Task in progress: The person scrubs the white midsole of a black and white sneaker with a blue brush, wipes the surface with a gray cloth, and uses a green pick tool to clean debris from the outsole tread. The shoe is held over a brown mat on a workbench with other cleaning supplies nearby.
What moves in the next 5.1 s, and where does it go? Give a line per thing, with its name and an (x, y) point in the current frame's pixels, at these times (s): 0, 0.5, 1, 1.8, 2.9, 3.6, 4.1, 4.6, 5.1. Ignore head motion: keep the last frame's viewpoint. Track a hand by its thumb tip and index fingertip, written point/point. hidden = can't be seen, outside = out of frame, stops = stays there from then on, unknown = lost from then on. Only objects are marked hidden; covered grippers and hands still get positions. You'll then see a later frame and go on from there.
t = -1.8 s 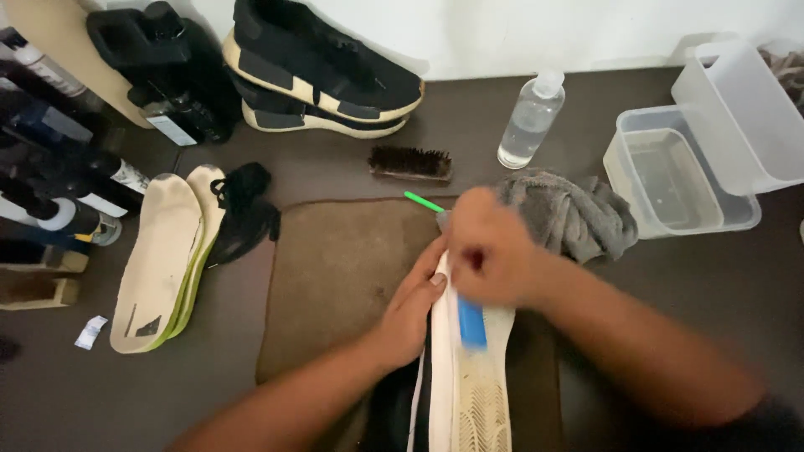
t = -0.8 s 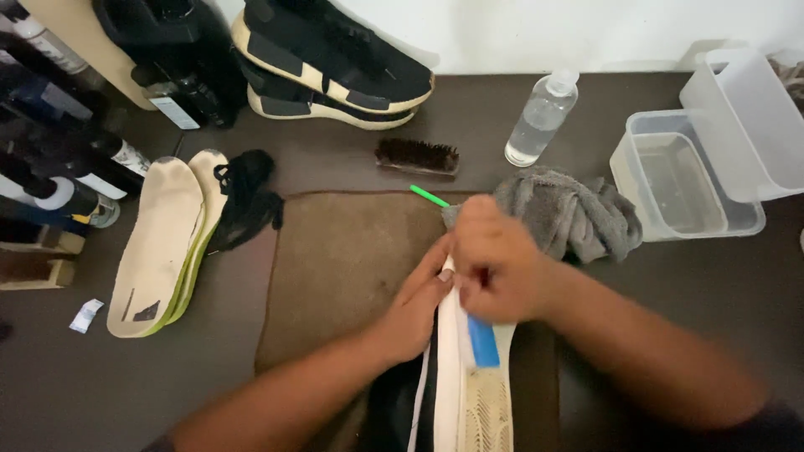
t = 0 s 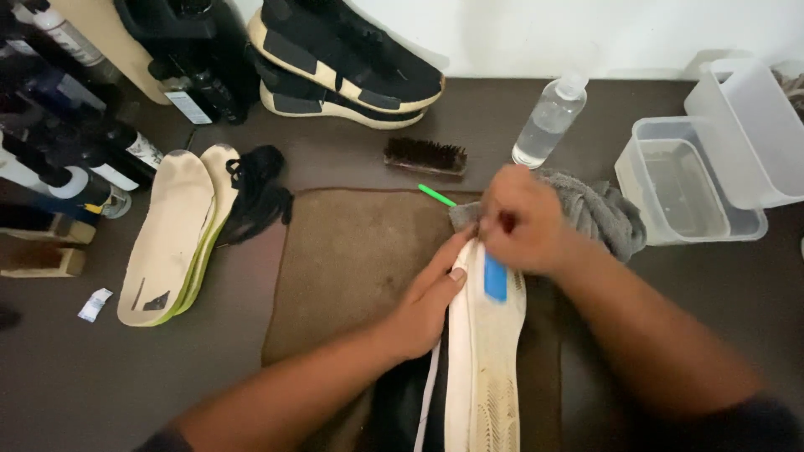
blue and red scrub brush: (496, 264) (490, 327) (496, 261) (497, 332) (514, 290) (517, 277) (504, 342) (517, 273) (497, 321)
right hand: (481, 224)/(495, 231) (449, 277)/(472, 283) (479, 219)/(492, 220) (469, 286)/(489, 287) (501, 245)/(511, 259) (501, 234)/(523, 239) (477, 297)/(494, 293) (500, 231)/(518, 236) (473, 267)/(491, 276)

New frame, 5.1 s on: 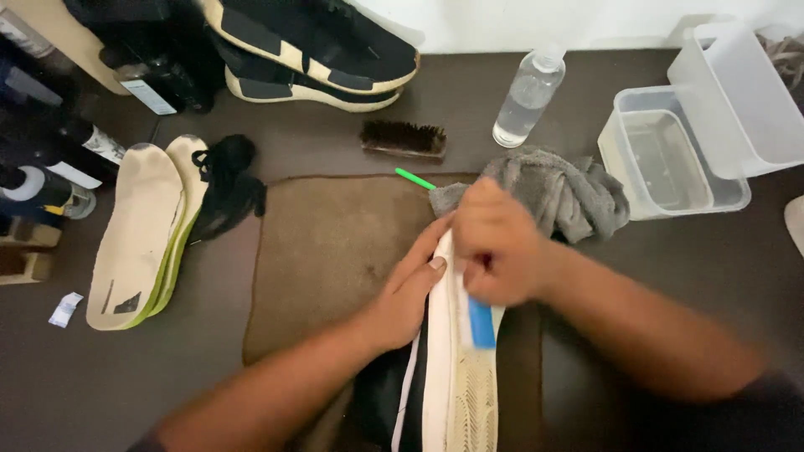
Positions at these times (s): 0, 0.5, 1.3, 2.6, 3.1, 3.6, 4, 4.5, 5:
blue and red scrub brush: (480, 309) (482, 262) (477, 283) (479, 274) (478, 281) (485, 270) (487, 271) (480, 307) (494, 192)
right hand: (454, 255)/(473, 262) (472, 214)/(489, 228) (455, 235)/(465, 249) (466, 228)/(474, 239) (462, 228)/(469, 244) (471, 223)/(487, 231) (474, 223)/(491, 234) (455, 266)/(469, 268) (493, 137)/(507, 176)

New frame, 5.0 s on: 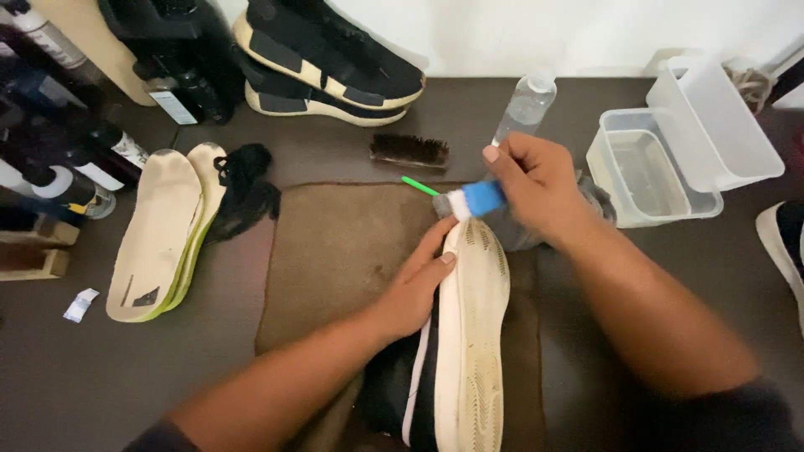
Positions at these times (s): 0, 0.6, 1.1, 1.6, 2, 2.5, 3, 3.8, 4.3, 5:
black and white sneaker: (452, 339) (465, 356) (460, 336) (448, 327) (448, 330) (445, 327) (451, 336) (442, 321) (451, 339) (465, 340)
blue and red scrub brush: (495, 193) (376, 195) (372, 219) stops
gray cloth: (588, 203) (588, 203) (588, 203) (528, 194) (544, 196) (459, 240) (484, 251) (492, 371) (463, 267) (475, 233)
left hand: (446, 252)/(454, 215) (459, 253)/(456, 224) (454, 251)/(456, 226) (422, 228)/(464, 230) (435, 231)/(486, 239) (429, 230)/(460, 245) (419, 237)/(461, 257) (426, 234)/(470, 249) (441, 233)/(481, 246) (446, 234)/(466, 242)
right hand: (494, 146)/(507, 180) (386, 206)/(392, 192) (437, 178)/(427, 156) (508, 224)/(531, 158) (568, 188)/(588, 175) (439, 236)/(430, 201) (451, 318)/(436, 269) outside/(456, 447) (452, 297)/(480, 287) (463, 243)/(500, 255)

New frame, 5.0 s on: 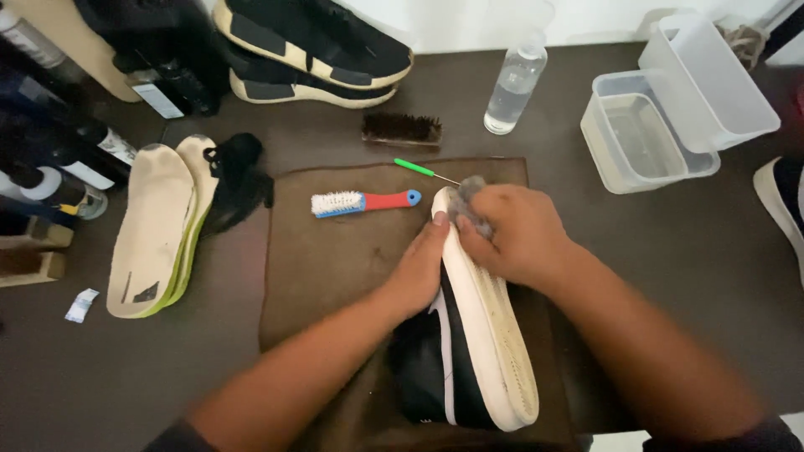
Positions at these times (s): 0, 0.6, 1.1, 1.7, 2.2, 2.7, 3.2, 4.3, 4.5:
gray cloth: (470, 206) (496, 275) (476, 187) (512, 277) (471, 162) (498, 269) (499, 295) (531, 338) (512, 317)
left hand: (442, 212)/(463, 220) (458, 223)/(459, 187) (456, 221)/(447, 189) (445, 222)/(452, 192) (458, 217)/(441, 187) (440, 225)/(433, 193) (460, 228)/(455, 184) (458, 226)/(461, 189) (462, 230)/(471, 197)
right hand: (459, 220)/(497, 230) (488, 294)/(508, 295) (471, 169)/(489, 159) (501, 288)/(509, 263) (458, 163)/(476, 155) (484, 278)/(499, 267) (481, 294)/(490, 273) (500, 414)/(516, 386) (502, 318)/(509, 307)

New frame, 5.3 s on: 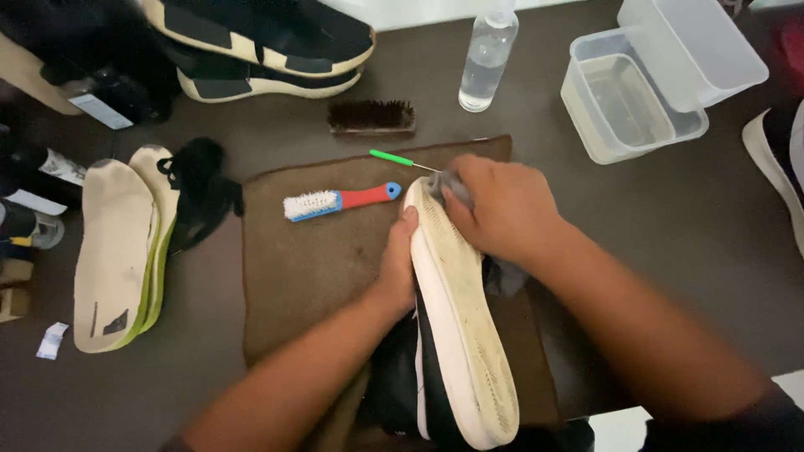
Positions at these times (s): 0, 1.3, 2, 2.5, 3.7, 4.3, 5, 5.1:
black and white sneaker: (450, 316) (450, 316) (450, 315) (450, 320) (449, 318) (416, 311) (407, 298) (403, 296)
gray cloth: (452, 191) (513, 304) (506, 288) (486, 273) (531, 120) stops
left hand: (424, 202)/(446, 192) (428, 217)/(437, 177) (439, 223)/(431, 176) (431, 223)/(427, 178) (417, 217)/(430, 180) (389, 199)/(464, 199) (366, 201)/(448, 199) (363, 202)/(443, 198)
right hand: (447, 198)/(460, 174) (510, 300)/(498, 272) (500, 311)/(496, 287) (478, 314)/(461, 288) (486, 202)/(490, 183) (484, 187)/(492, 173) (403, 191)/(382, 158) (401, 205)/(378, 182)

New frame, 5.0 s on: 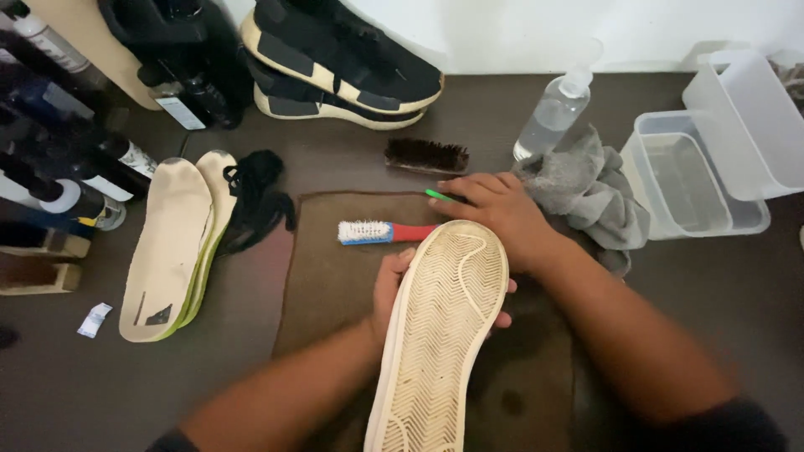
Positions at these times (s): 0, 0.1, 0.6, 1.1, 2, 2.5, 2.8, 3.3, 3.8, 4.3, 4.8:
black and white sneaker: (435, 344) (431, 341) (439, 353) (447, 353) (450, 347) (454, 352) (448, 352) (421, 336) (433, 342) (455, 353) (456, 342)
blue and red scrub brush: (393, 232) (393, 232) (420, 214) (511, 180) (493, 206) (484, 200) (459, 193) (446, 205) (442, 219) stops
green-handled pick tool: (440, 196) (440, 196) (440, 196) (440, 196) (440, 196) (440, 196) (440, 196) (440, 196) (440, 196) (518, 224) (587, 291)
left hand: (410, 241)/(490, 252) (407, 242)/(485, 250) (414, 250)/(470, 241) (416, 257)/(455, 251) (435, 244)/(478, 241) (418, 258)/(448, 255) (421, 263)/(446, 259) (391, 230)/(484, 244) (402, 243)/(484, 244) (432, 249)/(483, 246) (428, 246)/(494, 248)
right hand: (446, 236)/(431, 202) (440, 248)/(422, 221) (452, 230)/(450, 206) (512, 187)/(515, 178) (501, 199)/(496, 201) (493, 197)/(495, 200) (477, 203)/(485, 186) (469, 212)/(483, 182) (475, 233)/(470, 199) (536, 228)/(546, 228) (540, 296)/(527, 294)

